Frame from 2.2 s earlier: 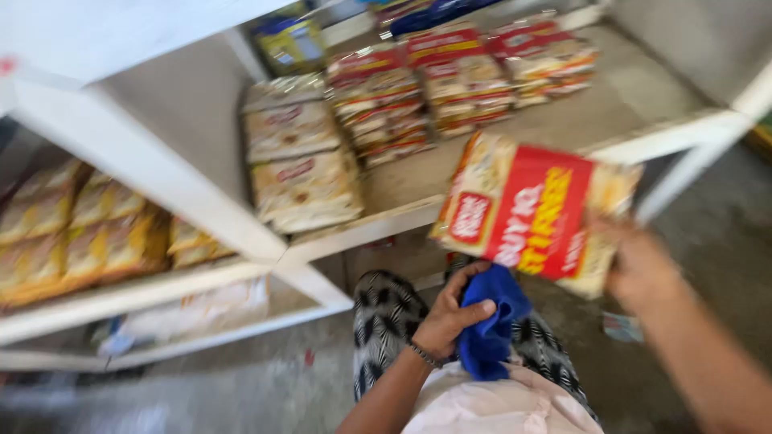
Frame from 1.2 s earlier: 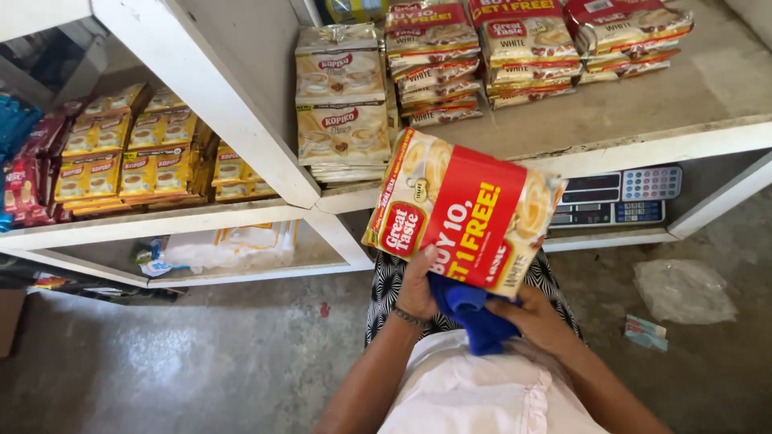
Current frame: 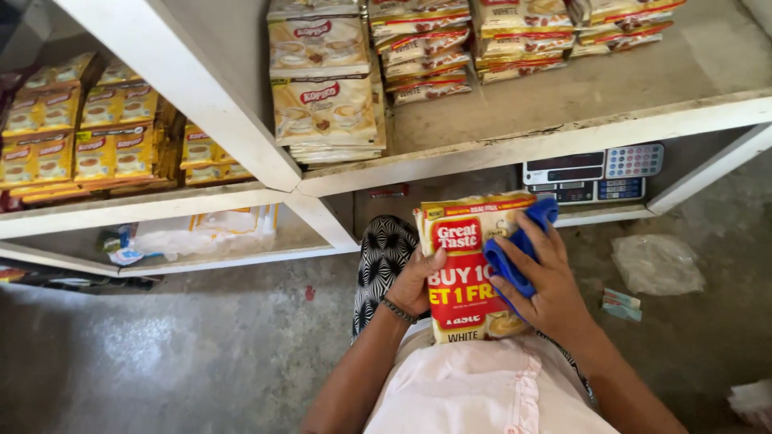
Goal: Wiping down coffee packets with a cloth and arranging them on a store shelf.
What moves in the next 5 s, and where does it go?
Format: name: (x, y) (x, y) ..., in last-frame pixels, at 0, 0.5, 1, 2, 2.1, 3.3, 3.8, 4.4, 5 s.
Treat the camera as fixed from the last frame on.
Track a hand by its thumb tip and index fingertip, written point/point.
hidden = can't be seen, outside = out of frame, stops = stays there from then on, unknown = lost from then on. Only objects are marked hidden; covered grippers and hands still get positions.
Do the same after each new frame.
Great Taste coffee packet bundle with red promo band: (480, 268) (486, 254) (487, 254) (492, 258) (492, 259) (494, 257) (489, 261) (493, 256) (488, 258)
blue cloth: (519, 247) (550, 256) (544, 242) (484, 219) (516, 213) (526, 216) (501, 220) (476, 238) (518, 240)
left hand: (442, 255)/(452, 237) (451, 230)/(451, 221) (446, 220)/(451, 218) (479, 276)/(461, 224) (485, 277)/(466, 224) (485, 277)/(466, 222) (450, 231)/(459, 216) (434, 225)/(471, 227) (485, 256)/(461, 221)
right hand: (494, 279)/(495, 238) (524, 243)/(537, 205) (541, 213)/(555, 192) (464, 254)/(459, 224) (494, 214)/(494, 198) (516, 191)/(519, 182) (481, 222)/(482, 201) (466, 284)/(458, 243) (498, 248)/(499, 228)

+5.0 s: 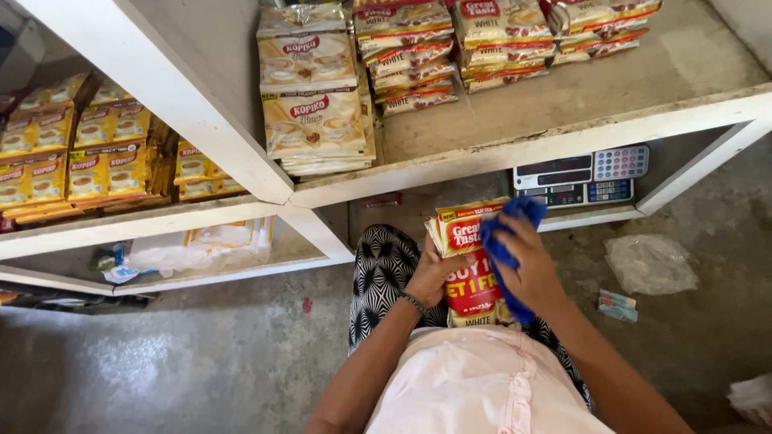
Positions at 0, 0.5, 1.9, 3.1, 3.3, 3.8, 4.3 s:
Great Taste coffee packet bundle with red promo band: (481, 265) (484, 266) (480, 266) (485, 268) (483, 267) (476, 263) (474, 240)
blue cloth: (510, 247) (508, 219) (513, 240) (502, 217) (500, 221) (495, 273) (563, 252)
left hand: (479, 263)/(455, 229) (478, 267)/(454, 231) (450, 217)/(445, 224) (467, 235)/(448, 221) (469, 242)/(451, 229) (470, 257)/(452, 245) (429, 237)/(434, 224)
right hand: (491, 255)/(492, 236) (489, 226)/(490, 213) (500, 256)/(492, 238) (490, 217)/(480, 197) (490, 222)/(482, 198) (482, 305)/(468, 280) (545, 209)/(549, 216)

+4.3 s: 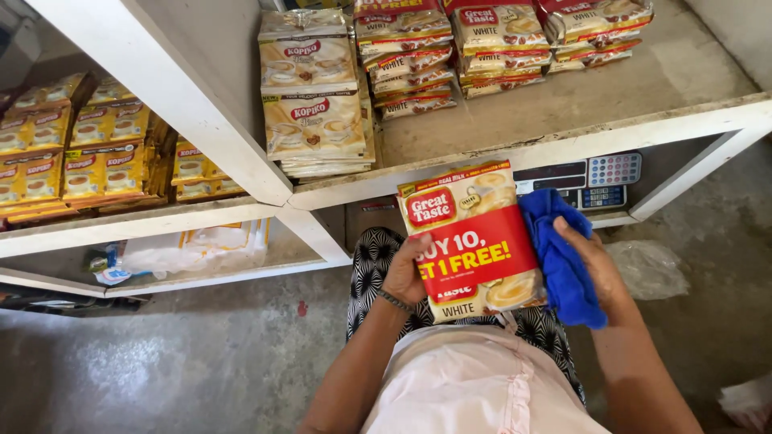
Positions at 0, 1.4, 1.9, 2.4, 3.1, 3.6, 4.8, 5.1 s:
Great Taste coffee packet bundle with red promo band: (473, 244) (464, 272) (468, 270) (459, 263) (458, 258) (475, 259) (469, 238) (468, 241)
blue cloth: (561, 256) (547, 306) (527, 244) (544, 310) (591, 276) (528, 240) (439, 269) (467, 236)
left hand: (429, 240)/(433, 228) (431, 287)/(447, 270) (432, 281)/(445, 267) (425, 270)/(439, 262) (405, 260)/(431, 251) (434, 245)/(463, 244) (409, 233)/(446, 229) (409, 231)/(438, 228)
right hand: (544, 212)/(547, 221) (532, 288)/(524, 258) (505, 225)/(512, 203) (533, 292)/(528, 268) (622, 243)/(604, 227) (511, 275)/(510, 230) (422, 308)/(407, 273) (456, 279)/(445, 235)

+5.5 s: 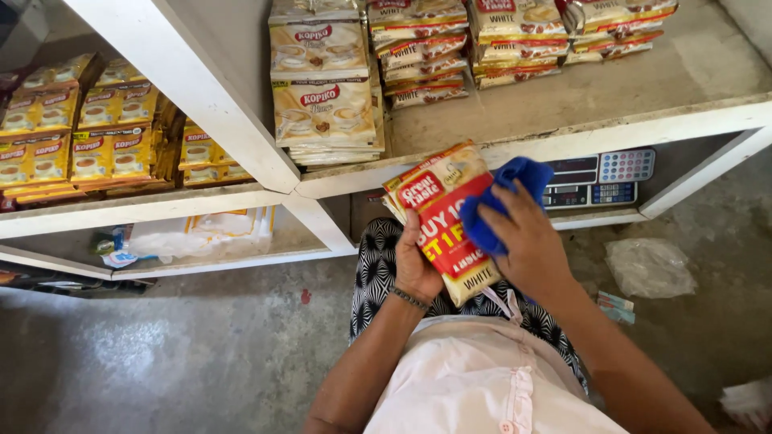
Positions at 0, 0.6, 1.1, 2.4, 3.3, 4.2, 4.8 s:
Great Taste coffee packet bundle with red promo band: (461, 223) (460, 226) (445, 216) (496, 264) (483, 255) (495, 264) (470, 260)
blue cloth: (504, 203) (529, 264) (505, 251) (445, 230) (494, 248) (573, 274) (446, 289)
left hand: (409, 213)/(437, 208) (399, 219)/(433, 211) (386, 216)/(421, 205) (422, 247)/(440, 230) (452, 254)/(464, 244) (449, 239)/(425, 227) (396, 240)/(448, 232)
right hand: (480, 236)/(478, 207) (498, 319)/(500, 276) (482, 290)/(477, 257) (439, 277)/(409, 243) (480, 288)/(467, 258) (532, 277)/(544, 229) (445, 339)/(424, 302)

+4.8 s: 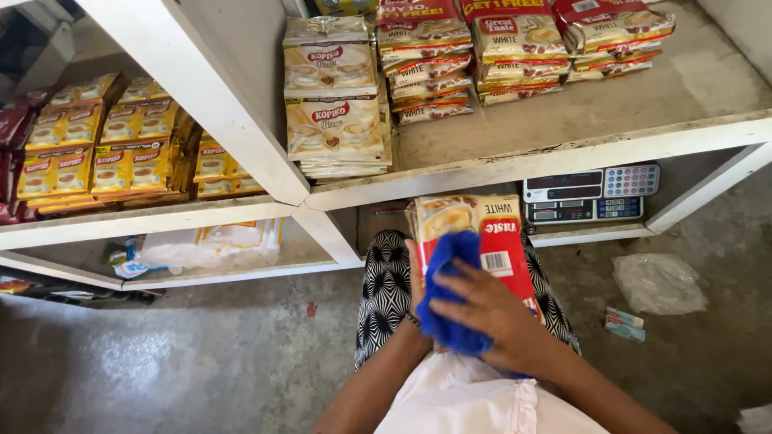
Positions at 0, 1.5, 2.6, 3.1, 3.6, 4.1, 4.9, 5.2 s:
Great Taste coffee packet bundle with red promo band: (476, 265) (486, 272) (484, 279) (482, 282) (477, 282) (478, 281) (511, 267) (514, 277)
blue cloth: (452, 292) (433, 270) (462, 254) (518, 214) (522, 305) (550, 233) (585, 250) (570, 253)
left hand: (404, 244)/(455, 237) (378, 255)/(418, 250) (418, 248)/(460, 243) (422, 253)/(463, 251) (423, 254)/(461, 250) (412, 256)/(454, 251) (494, 294)/(482, 248) (527, 320)/(507, 247)
right hand: (451, 342)/(431, 305) (449, 317)/(413, 277) (462, 295)/(441, 253) (503, 229)/(502, 194) (521, 354)/(506, 313) (535, 229)/(539, 203) (560, 251)/(576, 221) (549, 265)/(552, 240)

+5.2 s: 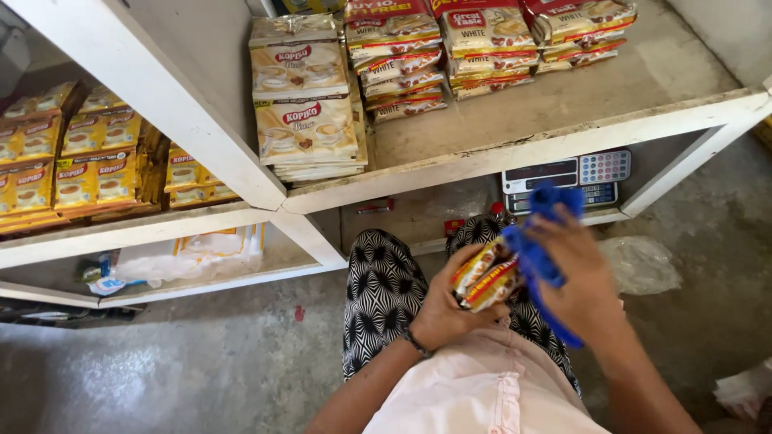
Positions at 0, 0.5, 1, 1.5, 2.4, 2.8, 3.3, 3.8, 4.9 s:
Great Taste coffee packet bundle with red promo band: (492, 275) (493, 280) (488, 269) (481, 273) (476, 260) (482, 245) (472, 263) (460, 264) (467, 255)
blue cloth: (543, 247) (509, 259) (511, 234) (496, 249) (509, 218) (439, 236) (483, 200) (470, 252) (548, 254)
left hand: (508, 316)/(484, 246) (501, 314)/(491, 264) (495, 299)/(479, 244) (495, 295)/(479, 248) (490, 298)/(480, 257) (471, 283)/(464, 252) (444, 253)/(451, 252) (429, 244)/(450, 248) (453, 280)/(451, 262)
right hand: (525, 261)/(525, 236) (496, 294)/(490, 253) (489, 262)/(489, 238) (476, 271)/(478, 242) (496, 216)/(500, 206) (426, 273)/(424, 243) (470, 211)/(469, 190) (470, 283)/(461, 257) (518, 282)/(523, 236)

